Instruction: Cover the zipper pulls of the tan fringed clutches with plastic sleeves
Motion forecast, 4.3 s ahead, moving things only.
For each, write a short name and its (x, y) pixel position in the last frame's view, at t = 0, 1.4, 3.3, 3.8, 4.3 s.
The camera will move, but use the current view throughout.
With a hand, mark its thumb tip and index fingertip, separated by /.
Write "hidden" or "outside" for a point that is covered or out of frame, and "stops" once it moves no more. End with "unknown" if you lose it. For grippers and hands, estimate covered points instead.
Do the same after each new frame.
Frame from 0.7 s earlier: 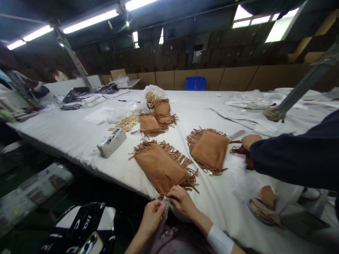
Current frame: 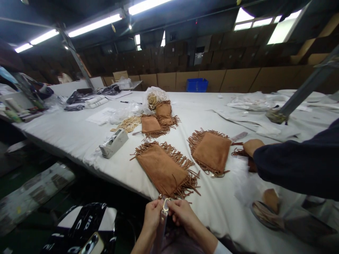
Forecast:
long clear plastic sleeve: (162, 224) (139, 232) hidden hidden (164, 213)
left hand: (165, 198)/(165, 208) (163, 210)/(167, 199) unknown
right hand: (166, 199)/(169, 212) (164, 195)/(165, 206) unknown

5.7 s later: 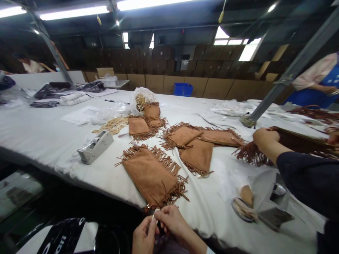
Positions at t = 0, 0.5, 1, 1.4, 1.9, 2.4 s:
long clear plastic sleeve: (154, 224) (153, 221) (156, 231) (156, 222) (154, 244) (150, 243)
left hand: (155, 216)/(159, 227) (155, 214)/(159, 211) (159, 217)/(159, 227) (156, 213)/(159, 224) (159, 212)/(161, 226) (157, 211)/(157, 223)
right hand: (153, 210)/(158, 222) (154, 208)/(159, 222) (160, 214)/(163, 225) (163, 214)/(161, 215) (157, 211)/(159, 208) (160, 205)/(160, 215)

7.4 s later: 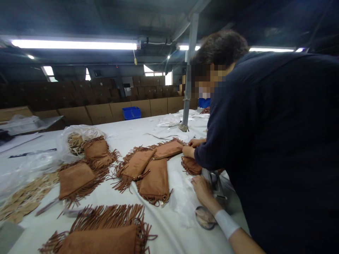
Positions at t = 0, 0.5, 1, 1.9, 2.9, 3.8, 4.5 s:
small clear plastic sleeve: hidden (174, 194) (167, 200) (128, 239) (119, 252) outside outside
right hand: (193, 180)/(193, 184) (174, 191)/(173, 196) (164, 199)/(163, 202) (123, 242)/(126, 246) outside outside outside

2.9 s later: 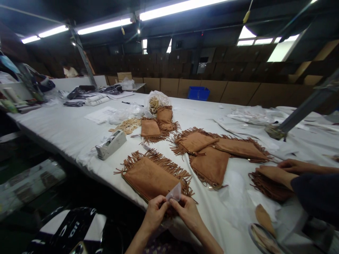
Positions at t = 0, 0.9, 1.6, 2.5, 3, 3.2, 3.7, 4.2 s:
small clear plastic sleeve: (174, 193) (172, 204) (150, 228) (150, 235) (149, 237) (150, 235) (156, 226) (150, 237)
left hand: (170, 200)/(171, 205) (165, 215)/(168, 214) (156, 227)/(157, 232) (157, 217)/(157, 222) (155, 215)/(152, 218) (152, 214)/(155, 222) (153, 230)/(159, 219) (148, 242)/(150, 227)
right hand: (170, 198)/(169, 202) (169, 209)/(168, 213) (169, 226)/(161, 210) (165, 224)/(164, 231) (156, 219)/(158, 224) (156, 219)/(158, 224) (156, 220)/(158, 225) (154, 218)/(157, 230)

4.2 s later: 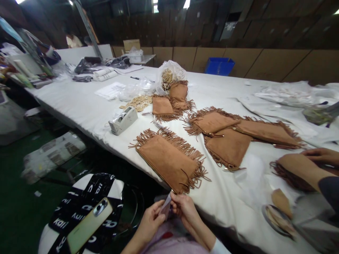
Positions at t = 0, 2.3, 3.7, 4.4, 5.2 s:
small clear plastic sleeve: (166, 205) (172, 198) (168, 202) (170, 198) (172, 196)
left hand: (165, 209)/(165, 197) (173, 197)/(170, 205) (171, 199)/(169, 189) (172, 196)/(171, 197) (170, 195)/(170, 196)
right hand: (169, 191)/(172, 201) (268, 227)/(263, 226) (172, 193)/(177, 203) (183, 196)/(181, 206) (179, 194)/(174, 179)

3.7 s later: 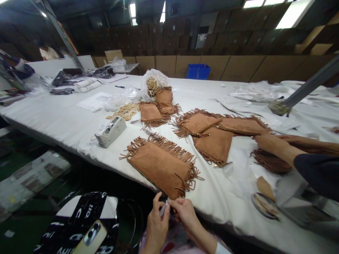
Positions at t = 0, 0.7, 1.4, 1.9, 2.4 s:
long clear plastic sleeve: hidden hidden hidden (172, 204) (173, 218)
small clear plastic sleeve: (165, 209) (166, 205) (168, 201) (165, 183) (162, 202)
left hand: (168, 205)/(164, 195) (169, 201)/(168, 203) (166, 201)/(166, 202) (161, 183)/(162, 186) (161, 184)/(165, 188)
right hand: (168, 198)/(174, 208) (179, 200)/(179, 210) (175, 199)/(168, 184) (180, 196)/(178, 194) (174, 201)/(174, 210)

